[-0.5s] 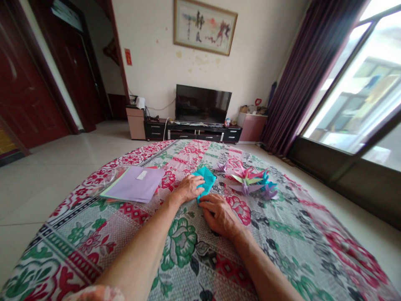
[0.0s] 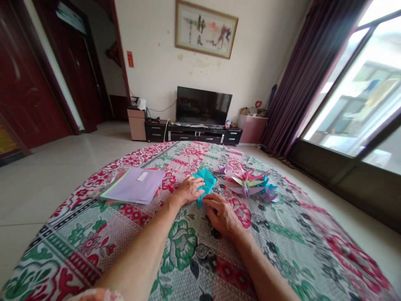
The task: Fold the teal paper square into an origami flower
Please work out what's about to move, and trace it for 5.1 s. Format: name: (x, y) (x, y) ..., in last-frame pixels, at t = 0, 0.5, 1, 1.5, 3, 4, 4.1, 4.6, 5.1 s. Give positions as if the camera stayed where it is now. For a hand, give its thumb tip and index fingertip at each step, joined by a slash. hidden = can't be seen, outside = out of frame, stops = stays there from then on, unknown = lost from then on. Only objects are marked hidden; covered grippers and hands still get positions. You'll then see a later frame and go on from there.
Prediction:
right hand: (209, 206)/(199, 204) (207, 210)/(197, 207) (204, 207)/(201, 208) (205, 203)/(202, 206) (207, 192)/(208, 186) (208, 191)/(209, 184) (210, 190)/(209, 184) (215, 183)/(213, 181) (216, 183)/(212, 182)

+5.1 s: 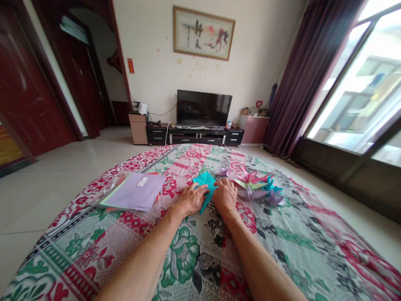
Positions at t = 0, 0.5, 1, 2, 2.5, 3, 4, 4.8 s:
left hand: (205, 197)/(209, 192) (204, 196)/(210, 192) (204, 196)/(210, 191) (200, 191)/(202, 180) (199, 194)/(196, 177) (190, 193)/(196, 193) (187, 197)/(198, 190) (189, 196)/(197, 189)
right hand: (218, 187)/(214, 186) (208, 213)/(204, 211) (211, 213)/(203, 210) (204, 210)/(202, 194) (210, 203)/(206, 196) (219, 200)/(213, 191) (215, 196)/(209, 194) (203, 204)/(202, 202)

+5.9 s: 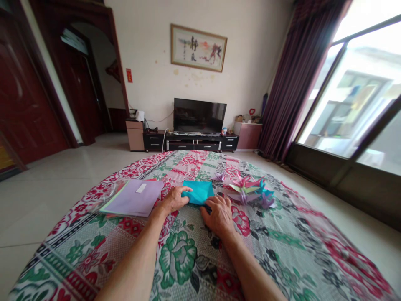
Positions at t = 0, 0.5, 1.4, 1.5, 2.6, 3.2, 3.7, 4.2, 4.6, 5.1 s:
left hand: (186, 198)/(193, 190) (188, 194)/(191, 181) (188, 194)/(191, 192) (188, 194)/(191, 193) (193, 193)/(192, 191) (195, 197)/(193, 192) (192, 194)/(192, 188) (192, 192)/(192, 187) (193, 194)/(193, 187) (195, 197)/(192, 186)
right hand: (203, 206)/(203, 206) (203, 202)/(203, 201) (206, 202)/(205, 208) (207, 203)/(206, 208) (208, 208)/(205, 209) (215, 213)/(203, 212) (208, 213)/(197, 213) stops

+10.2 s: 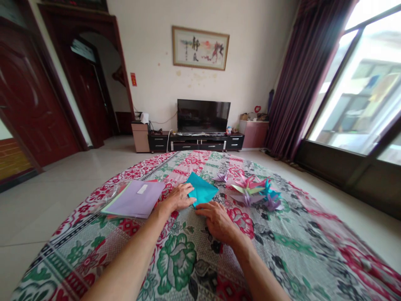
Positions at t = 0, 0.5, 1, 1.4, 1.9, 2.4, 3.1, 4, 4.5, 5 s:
left hand: (194, 199)/(195, 193) (194, 203)/(195, 189) (189, 192)/(193, 190) (186, 186)/(190, 187) (184, 182)/(188, 183) (193, 192)/(194, 193) (196, 198)/(199, 192) (191, 198)/(195, 201) (189, 197)/(198, 199) (192, 193)/(197, 190)
right hand: (208, 218)/(192, 214) (209, 219)/(193, 214) (209, 219)/(193, 215) (209, 220)/(193, 215) (209, 221)/(193, 215) (209, 219)/(193, 215) (218, 199)/(212, 187) (205, 206)/(199, 204) (216, 202)/(209, 201) (209, 193)/(209, 185)

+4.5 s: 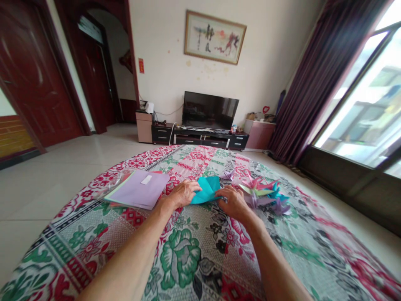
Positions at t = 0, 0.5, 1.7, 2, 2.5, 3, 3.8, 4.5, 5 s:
left hand: (194, 193)/(203, 195) (197, 189)/(203, 186) (199, 193)/(196, 198) (199, 195)/(204, 188) (201, 194)/(206, 194) (201, 194)/(205, 196) (204, 198)/(206, 200) (200, 197)/(206, 193) (201, 198)/(206, 193)
right hand: (221, 200)/(214, 198) (214, 190)/(215, 182) (218, 189)/(214, 184) (215, 189)/(214, 181) (214, 190)/(211, 187) (213, 190)/(210, 188) (213, 191)/(209, 191) (211, 194)/(208, 190) (212, 195)/(208, 191)

